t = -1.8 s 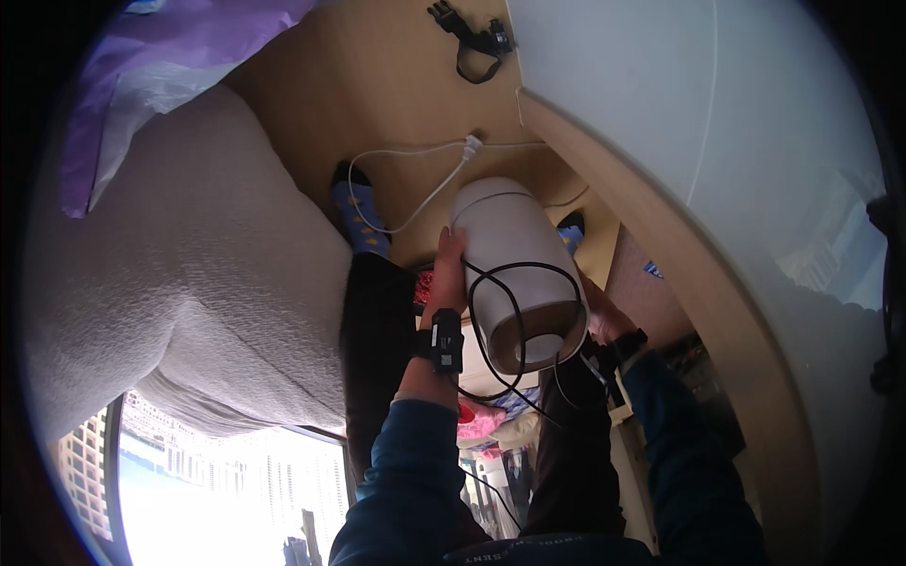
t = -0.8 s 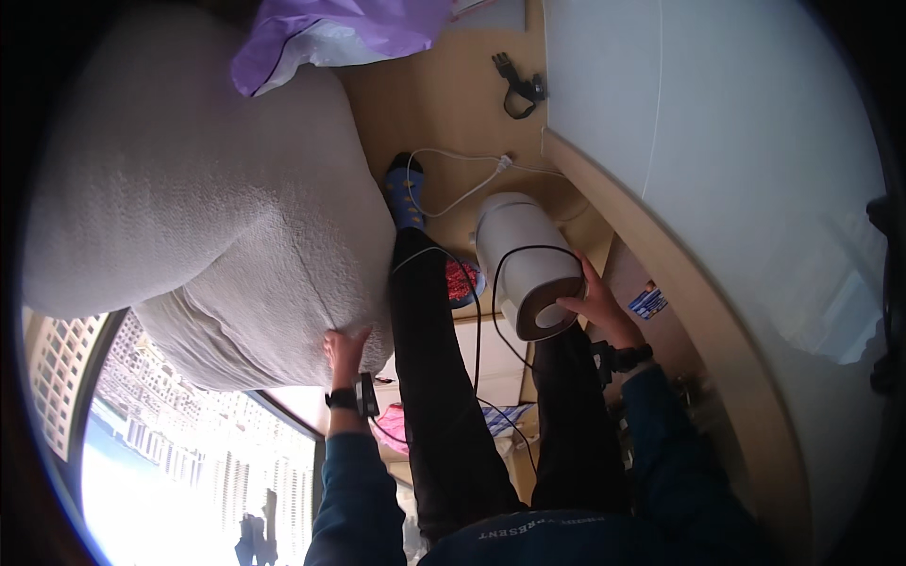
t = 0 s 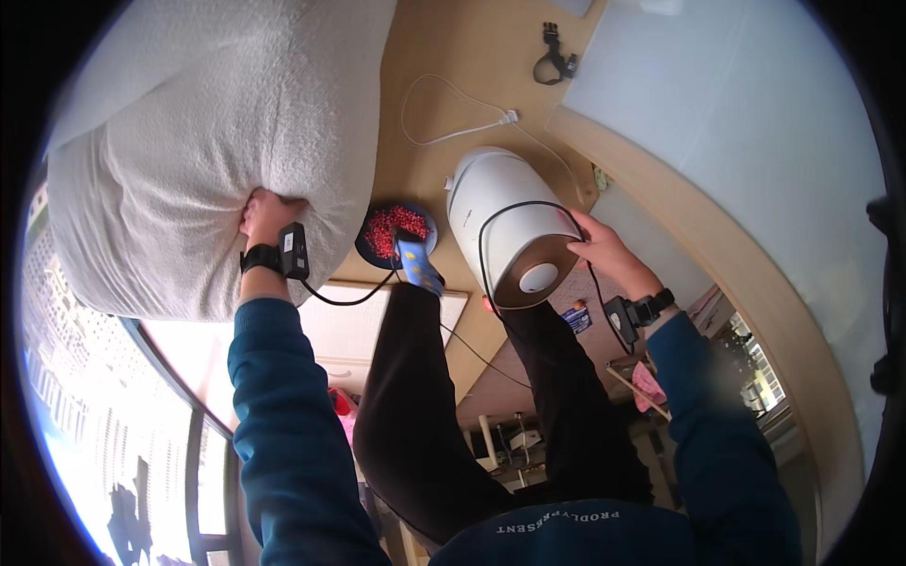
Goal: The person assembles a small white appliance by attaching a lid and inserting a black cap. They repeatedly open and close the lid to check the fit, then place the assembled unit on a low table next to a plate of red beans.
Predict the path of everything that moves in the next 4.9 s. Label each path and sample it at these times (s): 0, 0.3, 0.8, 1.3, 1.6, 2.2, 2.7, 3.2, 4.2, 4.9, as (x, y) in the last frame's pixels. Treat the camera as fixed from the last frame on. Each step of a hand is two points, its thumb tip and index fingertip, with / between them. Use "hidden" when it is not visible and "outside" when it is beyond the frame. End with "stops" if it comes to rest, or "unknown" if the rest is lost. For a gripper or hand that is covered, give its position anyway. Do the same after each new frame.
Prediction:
white humidifier tank with wood-grain top: (514, 233) (514, 232) (512, 235) (512, 235) (512, 235) (517, 225) (534, 234) (552, 232) (526, 214) (531, 212)
left hand: (306, 205)/(258, 195) (306, 197)/(260, 186) (306, 187)/(267, 172) (304, 197)/(260, 194) (417, 264)/(403, 263) (475, 231)/(475, 221) (504, 245)/(493, 232) (525, 246)/(498, 242) (480, 229)/(486, 222) (487, 241)/(508, 223)
right hand: (570, 244)/(564, 208) (582, 249)/(577, 214) (593, 296)/(579, 289) (600, 271)/(602, 243) (575, 210)/(575, 184) (552, 212)/(553, 185) (577, 246)/(585, 189) (607, 234)/(606, 177) (571, 175)/(576, 176) (563, 168)/(572, 168)

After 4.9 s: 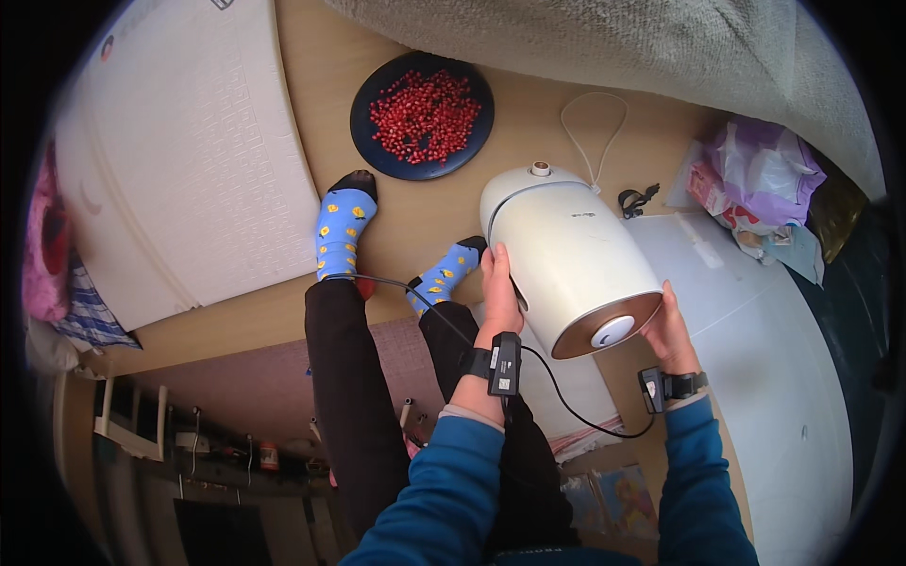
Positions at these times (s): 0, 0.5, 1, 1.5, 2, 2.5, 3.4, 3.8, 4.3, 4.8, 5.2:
white humidifier tank with wood-grain top: (573, 269) (584, 291) (607, 310) (571, 310) (554, 284) (567, 320) (555, 323) (560, 299) (580, 276) stops
left hand: (498, 244)/(497, 245) (517, 258)/(503, 255) (599, 278)/(566, 238) (625, 285)/(605, 238) (620, 257)/(592, 218) (567, 273)/(528, 240) (489, 275)/(489, 258) (483, 251)/(506, 249) (501, 237)/(523, 246) (503, 248)/(514, 251) (526, 265)/(518, 267)
right hand: (664, 279)/(634, 276) (661, 304)/(646, 276) (640, 350)/(613, 334) (590, 359)/(564, 347) (571, 341)/(540, 329) (613, 352)/(600, 335) (609, 351)/(615, 312) (623, 317)/(624, 290) (653, 275)/(627, 277) (653, 275)/(627, 283) (658, 257)/(634, 272)

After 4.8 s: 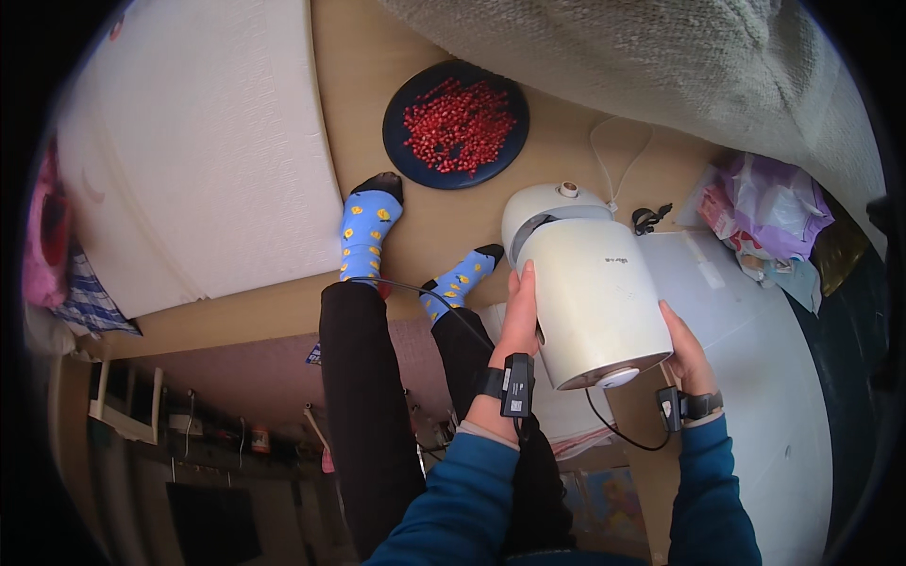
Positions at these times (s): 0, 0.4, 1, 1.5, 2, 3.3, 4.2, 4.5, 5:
white humidifier tank with wood-grain top: (592, 299) (592, 293) (609, 284) (629, 268) (593, 280) (588, 292) (596, 297) (593, 294) (612, 311)
left hand: (526, 264)/(533, 264) (548, 284)/(536, 281) (586, 272)/(542, 280) (622, 276)/(555, 272) (555, 297)/(534, 275) (578, 306)/(522, 270) (522, 330)/(485, 303) (559, 315)/(510, 283) (629, 317)/(606, 257)
right hand: (664, 302)/(638, 305) (670, 284)/(645, 294) (686, 278)/(659, 296) (698, 274)/(678, 285) (668, 280)/(645, 284) (641, 323)/(638, 296) (639, 312)/(638, 279) (638, 312)/(638, 280) (663, 308)/(642, 274)

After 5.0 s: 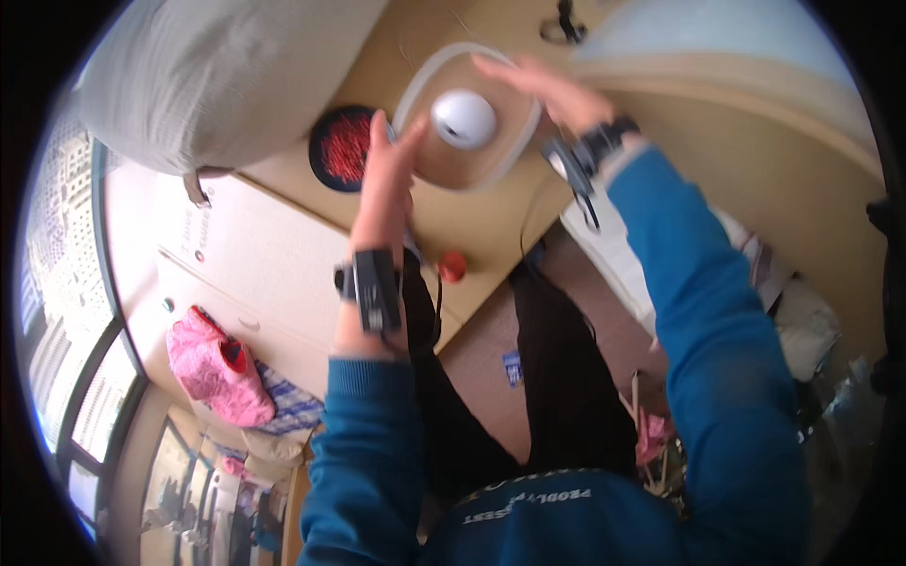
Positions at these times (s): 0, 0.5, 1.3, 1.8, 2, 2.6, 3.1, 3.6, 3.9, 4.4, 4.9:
white humidifier tank with wood-grain top: (464, 119) (451, 117) (472, 133) (439, 190) (454, 193) (464, 153) (445, 141) (448, 142) (449, 140) (466, 134) (468, 132)
left hand: (413, 115)/(389, 113) (368, 107)/(375, 107) (402, 109)/(406, 113) (327, 255)/(375, 217) (347, 252)/(415, 211) (440, 205)/(491, 161) (450, 194)/(481, 144) (459, 196)/(491, 145) (430, 196)/(468, 152) (419, 178)/(448, 150) (426, 174)/(454, 145)
right hand: (477, 62)/(484, 69) (531, 111)/(520, 108) (498, 142)/(529, 114) (447, 221)/(451, 141) (458, 206)/(448, 133) (468, 133)/(426, 119) (437, 129)/(404, 123) (442, 133)/(407, 131) (438, 128)/(402, 123) (450, 62)/(457, 69) (452, 60)/(456, 65)

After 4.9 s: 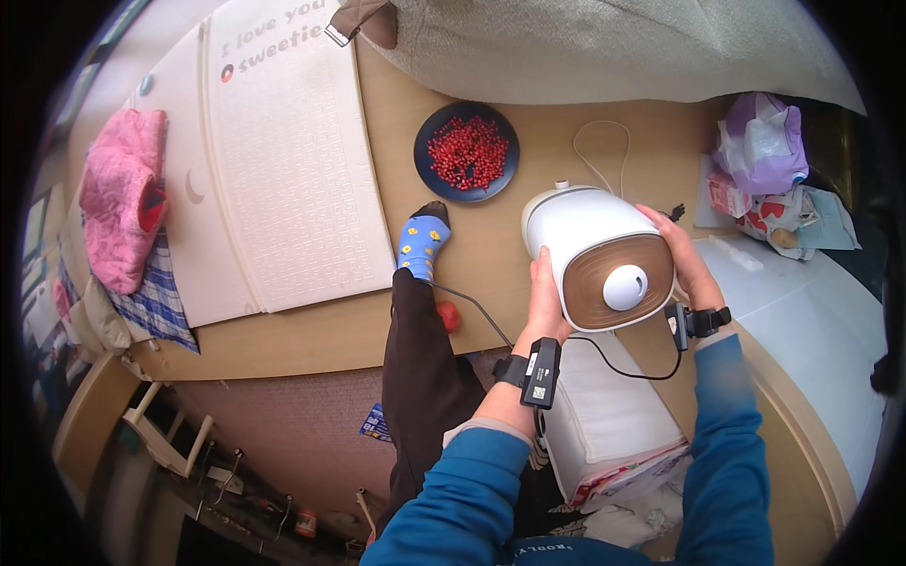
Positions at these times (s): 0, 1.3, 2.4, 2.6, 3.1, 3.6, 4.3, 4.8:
white humidifier tank with wood-grain top: (600, 259) (633, 370) (619, 333) (611, 321) (574, 245) (599, 224) (599, 241) (598, 241)
left hand: (537, 250)/(567, 248) (574, 455)/(542, 329) (595, 366)/(571, 295) (590, 366)/(581, 279) (523, 185)/(518, 166) (634, 132)/(601, 127) (645, 189)/(626, 178) (646, 200)/(623, 186)
right hand: (657, 219)/(637, 210) (642, 443)/(671, 365) (668, 373)/(636, 349) (640, 362)/(606, 339) (592, 317)/(556, 279) (602, 303)/(582, 249) (588, 300)/(573, 251) (584, 296)/(568, 249)

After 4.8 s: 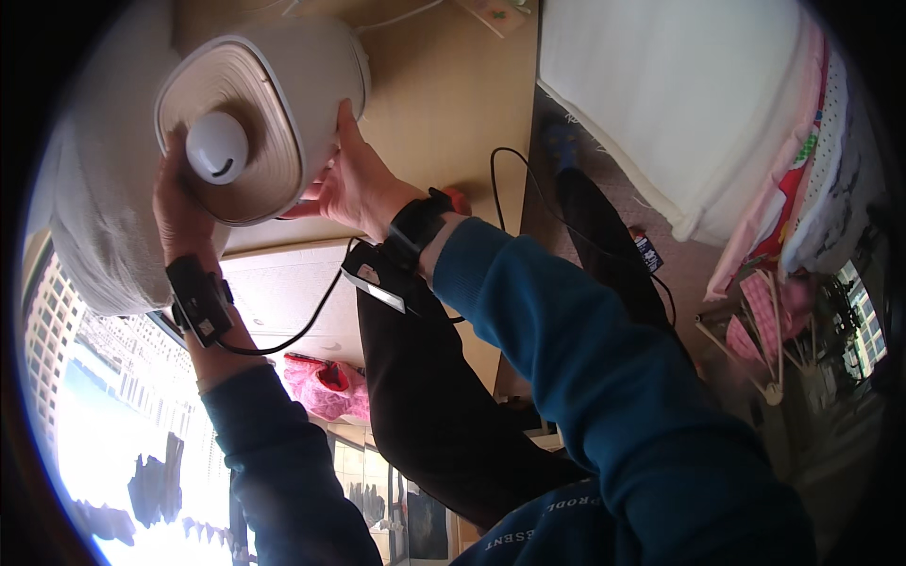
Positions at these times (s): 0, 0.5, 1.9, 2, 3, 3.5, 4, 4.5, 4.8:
white humidifier tank with wood-grain top: (255, 122) (256, 122) (247, 135) (241, 134) (308, 71) (281, 86) (289, 71) (268, 85) (302, 90)
left hand: (167, 138)/(192, 123) (167, 146)/(192, 132) (212, 202)/(238, 167) (208, 202)/(232, 166) (298, 186)/(341, 154) (286, 147)/(312, 129) (289, 141)/(318, 131) (302, 137)/(318, 118) (311, 134)/(319, 103)
right hand: (352, 101)/(290, 138) (350, 100)/(295, 142) (210, 91)/(235, 36) (209, 89)/(234, 35) (270, 6)/outside (215, 3)/outside outside unknown

